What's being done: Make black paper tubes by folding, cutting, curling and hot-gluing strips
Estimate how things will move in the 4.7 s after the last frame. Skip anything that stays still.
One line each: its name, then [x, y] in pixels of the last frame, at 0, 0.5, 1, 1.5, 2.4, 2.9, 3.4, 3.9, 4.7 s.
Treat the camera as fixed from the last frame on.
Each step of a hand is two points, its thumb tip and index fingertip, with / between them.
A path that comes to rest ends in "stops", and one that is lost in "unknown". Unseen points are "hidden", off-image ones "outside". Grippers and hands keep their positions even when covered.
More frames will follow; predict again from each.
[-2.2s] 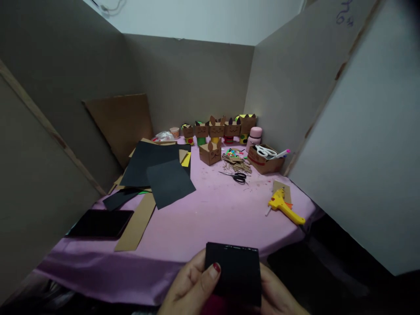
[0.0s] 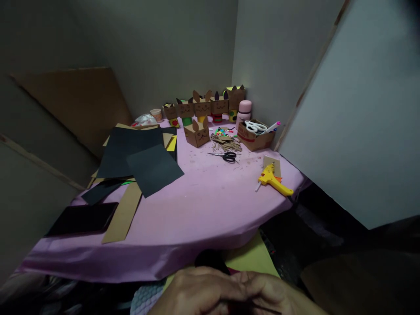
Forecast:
black paper strip: [211, 261] [225, 251] [222, 242] [221, 241] [221, 242] [220, 242] [217, 240] [221, 239] [220, 237]
right hand: [241, 295]/[237, 284] [245, 242]/[241, 246] [241, 229]/[247, 240] [237, 230]/[242, 243] [236, 232]/[239, 241] [234, 233]/[237, 241] [241, 224]/[236, 241] [240, 229]/[239, 249] [236, 247]/[232, 247]

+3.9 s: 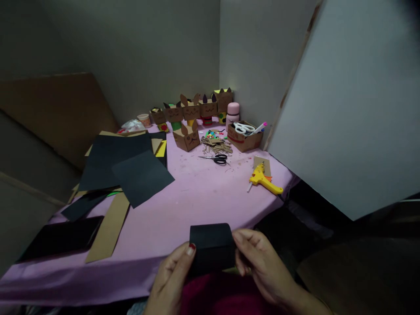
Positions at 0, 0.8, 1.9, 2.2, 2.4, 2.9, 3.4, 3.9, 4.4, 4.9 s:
left hand: [199, 245]/[207, 241] [209, 248]/[216, 238] [208, 251]/[212, 244] [207, 249]/[213, 245] [206, 250]/[215, 249] [215, 251]/[223, 246] [209, 254]/[215, 241] [215, 255]/[217, 252] [208, 248]/[216, 239] [210, 246]/[214, 236]
right hand: [230, 235]/[231, 255] [227, 254]/[223, 254] [234, 241]/[234, 251] [233, 241]/[232, 250] [232, 244]/[231, 249] [228, 248]/[230, 259] [227, 248]/[228, 258] [220, 254]/[223, 265] [230, 241]/[223, 251] [233, 246]/[221, 242]

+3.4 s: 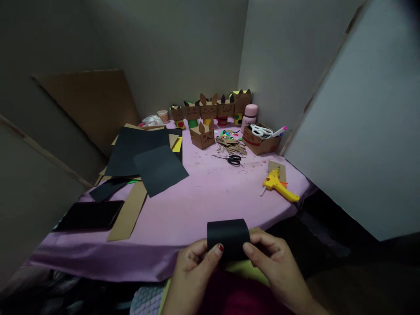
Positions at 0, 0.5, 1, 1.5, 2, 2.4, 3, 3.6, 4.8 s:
black paper strip: [228, 239] [226, 240] [224, 240] [225, 239] [219, 235] [230, 237] [229, 237] [227, 233] [221, 237]
left hand: [224, 247]/[230, 237] [230, 250]/[231, 248] [224, 242]/[231, 235] [226, 240]/[228, 232] [224, 240]/[223, 228] [221, 242]/[225, 249] [214, 244]/[216, 226] [211, 239]/[214, 229] [218, 253]/[224, 241]
right hand: [242, 245]/[243, 255] [236, 250]/[237, 261] [246, 239]/[237, 247] [249, 244]/[236, 238] [246, 251]/[232, 240] [247, 240]/[245, 248] [245, 237]/[244, 246] [244, 243]/[240, 250] [240, 237]/[243, 244]

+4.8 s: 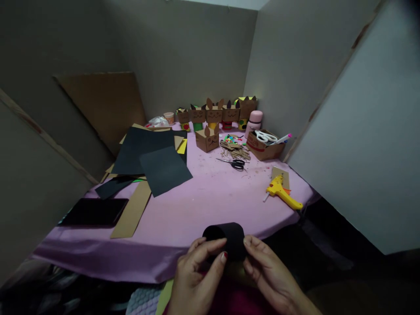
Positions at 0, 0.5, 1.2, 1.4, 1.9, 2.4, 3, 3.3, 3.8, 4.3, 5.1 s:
black paper strip: [225, 240] [229, 236] [236, 236] [236, 236] [235, 233] [234, 210] [230, 208] [224, 205] [224, 211] [222, 206] [233, 217]
left hand: [222, 255]/[228, 244] [219, 242]/[221, 239] [227, 240]/[225, 242] [227, 241]/[224, 242] [228, 246]/[226, 237] [215, 239]/[214, 232] [230, 223]/[217, 196] [220, 218]/[205, 190] [226, 222]/[208, 193] [215, 228]/[203, 195] [221, 227]/[218, 223]
right hand: [244, 240]/[246, 248] [245, 244]/[242, 250] [251, 253]/[244, 243] [250, 253]/[244, 245] [256, 239]/[251, 240] [252, 208]/[245, 204] [244, 221]/[243, 199] [247, 223]/[243, 207] [238, 226]/[241, 197] [238, 224]/[239, 197] [249, 216]/[248, 216]

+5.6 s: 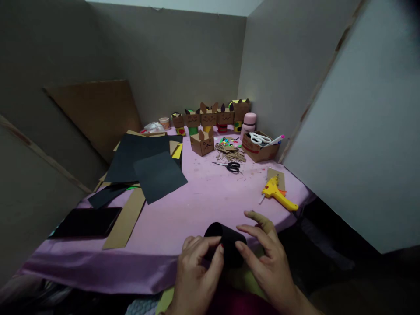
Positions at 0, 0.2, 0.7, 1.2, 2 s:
black paper strip: [225, 242] [223, 246] [224, 250] [224, 253] [230, 253]
left hand: [221, 248]/[225, 244] [225, 253]/[231, 249] [226, 255]/[232, 253] [225, 254]/[232, 249] [218, 240]/[223, 239]
right hand: [241, 243]/[238, 230] [237, 249]/[231, 238] [241, 247]/[232, 244] [240, 250]/[230, 246] [279, 202]/[286, 193]

